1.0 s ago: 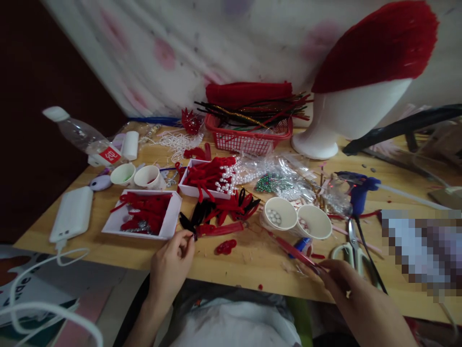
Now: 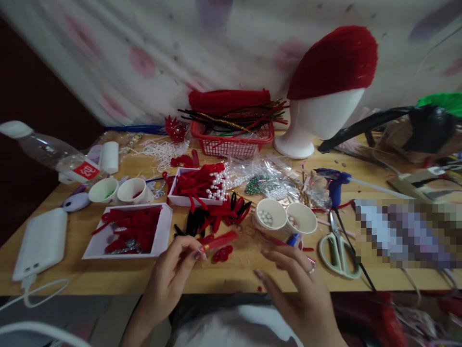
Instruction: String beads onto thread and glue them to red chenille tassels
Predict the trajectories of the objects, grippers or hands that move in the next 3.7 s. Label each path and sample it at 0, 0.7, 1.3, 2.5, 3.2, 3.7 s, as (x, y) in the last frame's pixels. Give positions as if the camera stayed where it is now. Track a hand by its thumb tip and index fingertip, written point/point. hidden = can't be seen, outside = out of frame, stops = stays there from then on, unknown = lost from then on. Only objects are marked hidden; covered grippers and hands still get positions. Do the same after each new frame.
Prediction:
red tassel in clear sleeve: (220, 241) (248, 250) (272, 258) (266, 266) (268, 277) (273, 288)
left hand: (195, 249)/(199, 255) (231, 242)/(234, 235) (227, 226)/(223, 220) (239, 251)/(236, 246) (248, 273)/(242, 268) (254, 289)/(244, 284)
right hand: (263, 267)/(261, 253) (267, 263)/(253, 261) (277, 269)/(272, 261) unknown

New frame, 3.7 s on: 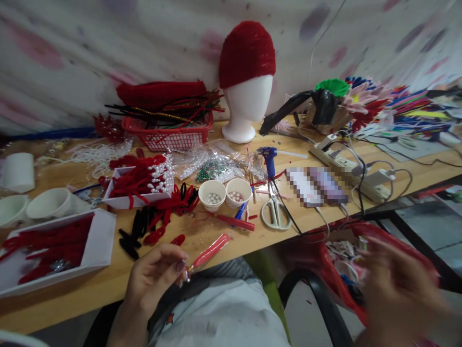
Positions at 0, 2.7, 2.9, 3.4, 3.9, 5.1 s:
red tassel in clear sleeve: (209, 253) (203, 252) (204, 253) (203, 253) (203, 254) (198, 252)
right hand: (333, 241)/(331, 232) (343, 230)/(345, 231) (259, 221)/(255, 223) (250, 219)/(250, 220) (254, 214)/(248, 216) (262, 207)/(260, 203)

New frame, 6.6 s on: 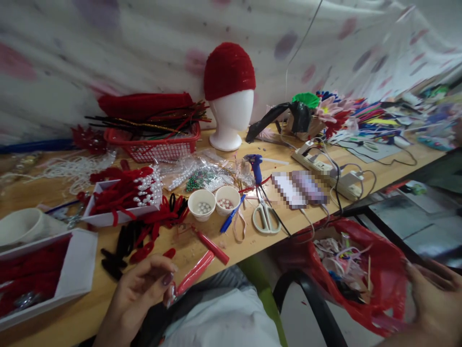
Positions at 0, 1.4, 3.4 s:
red tassel in clear sleeve: (195, 272) (193, 266) (165, 253)
left hand: (176, 270)/(172, 271) (172, 272)/(164, 274) (163, 232)/(160, 218)

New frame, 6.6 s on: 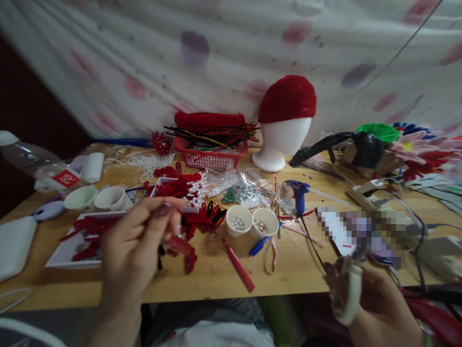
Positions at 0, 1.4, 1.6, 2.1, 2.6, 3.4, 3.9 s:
red tassel in clear sleeve: (179, 247) hidden hidden (171, 267) (160, 272) stops
scissors with pale green handles: (351, 280) (314, 275) (318, 273) (317, 267) stops
blue hot glue gun: (297, 191) (297, 191) (297, 191) (297, 191) (298, 191) (432, 173) hidden
left hand: (173, 207)/(183, 207) (178, 265)/(197, 260) (192, 255)/(215, 250) (214, 269)/(233, 262) (205, 270)/(226, 260) (211, 270)/(218, 263) (210, 270)/(216, 268)
right hand: (325, 270)/(332, 267) (231, 271)/(235, 287) (310, 233)/(314, 247) (249, 270)/(248, 273) (295, 190)/(298, 190) (408, 161)/(397, 177) unknown

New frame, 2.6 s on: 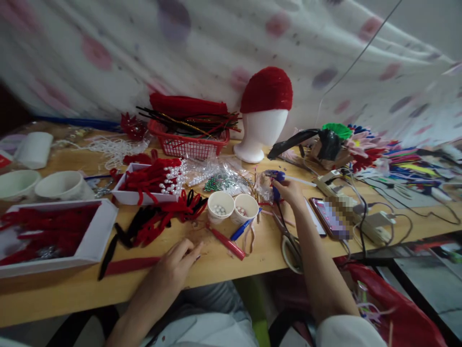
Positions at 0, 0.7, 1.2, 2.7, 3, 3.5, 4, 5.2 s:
blue hot glue gun: (276, 178) (382, 152) hidden (234, 278) (231, 272) (229, 272) stops
left hand: (186, 259)/(208, 246) (192, 258)/(200, 250) (191, 257)/(198, 255) (198, 266)/(203, 266) (197, 265)/(203, 263) stops
right hand: (273, 178)/(276, 179) (364, 144)/(355, 159) unknown

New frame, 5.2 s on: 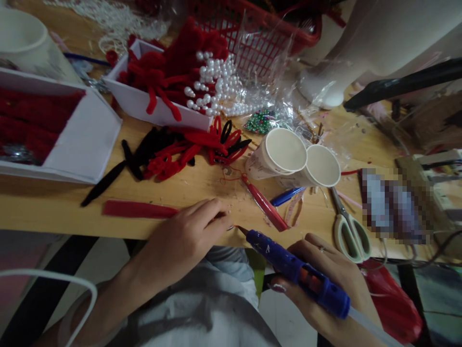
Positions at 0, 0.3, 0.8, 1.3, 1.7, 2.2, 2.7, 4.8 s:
blue hot glue gun: (298, 271) (298, 272) (297, 268) (307, 270) (303, 273) (295, 267) (304, 271) outside
right hand: (269, 275)/(284, 271) (271, 274)/(285, 272) (273, 272)/(286, 272) (277, 270)/(288, 271) (274, 275)/(286, 273) (273, 270)/(288, 272) (275, 271)/(289, 272) outside/(454, 166)

